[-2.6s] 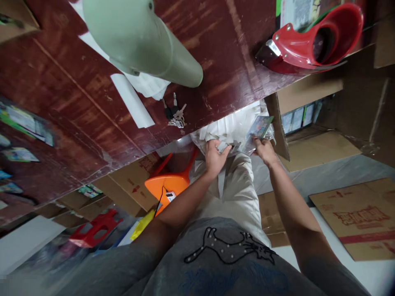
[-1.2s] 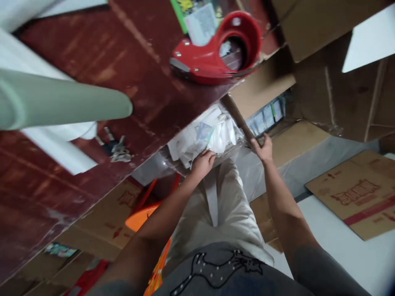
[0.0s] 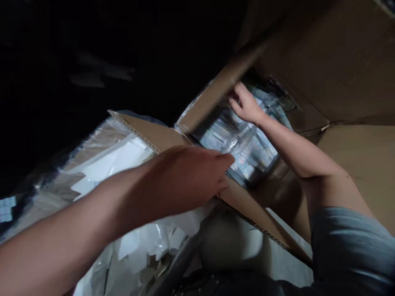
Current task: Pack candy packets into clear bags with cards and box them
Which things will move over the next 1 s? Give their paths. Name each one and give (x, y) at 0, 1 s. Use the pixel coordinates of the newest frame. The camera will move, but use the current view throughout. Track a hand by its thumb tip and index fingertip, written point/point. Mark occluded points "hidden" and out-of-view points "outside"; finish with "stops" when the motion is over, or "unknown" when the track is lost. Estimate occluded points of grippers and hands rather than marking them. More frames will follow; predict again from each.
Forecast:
large brown carton of clear bags: (259, 123) (252, 126)
left hand: (231, 183)/(237, 168) (182, 124)/(178, 99)
right hand: (230, 103)/(222, 90) (249, 144)/(238, 141)

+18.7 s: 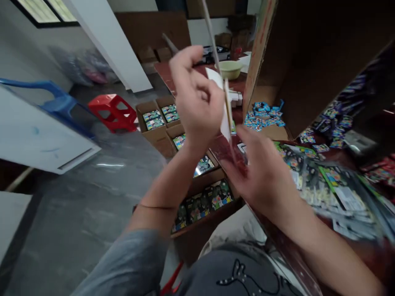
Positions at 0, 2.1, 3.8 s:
white folding cardboard box: (222, 103) (298, 241) (227, 135)
left hand: (211, 80)/(201, 57) (297, 220)/(284, 184) (225, 162)/(235, 153)
right hand: (239, 165)/(239, 134) (335, 255)/(346, 221) (253, 173)/(254, 158)

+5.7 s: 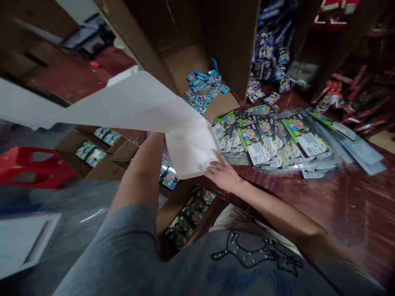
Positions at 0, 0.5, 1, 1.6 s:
white folding cardboard box: (190, 146) (190, 157) (182, 143) (182, 143)
right hand: (210, 175)/(205, 174) (218, 181)/(212, 184) (235, 169)/(231, 146) (262, 156)/(262, 136)

